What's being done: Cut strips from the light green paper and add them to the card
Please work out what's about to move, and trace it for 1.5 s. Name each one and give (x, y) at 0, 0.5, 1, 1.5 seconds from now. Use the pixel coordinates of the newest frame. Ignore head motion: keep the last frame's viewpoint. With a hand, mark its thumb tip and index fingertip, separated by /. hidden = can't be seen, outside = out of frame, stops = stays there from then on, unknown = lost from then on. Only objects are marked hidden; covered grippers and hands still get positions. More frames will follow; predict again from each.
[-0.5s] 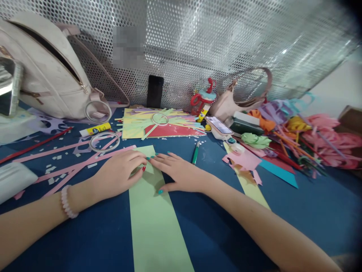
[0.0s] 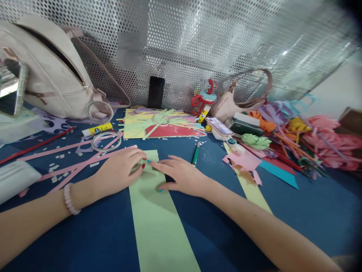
wide light green paper strip: (159, 213) (160, 208) (157, 210) (161, 193)
right hand: (158, 190)/(149, 164) (164, 173)/(151, 163) (166, 168)/(158, 169) (170, 169)/(175, 175)

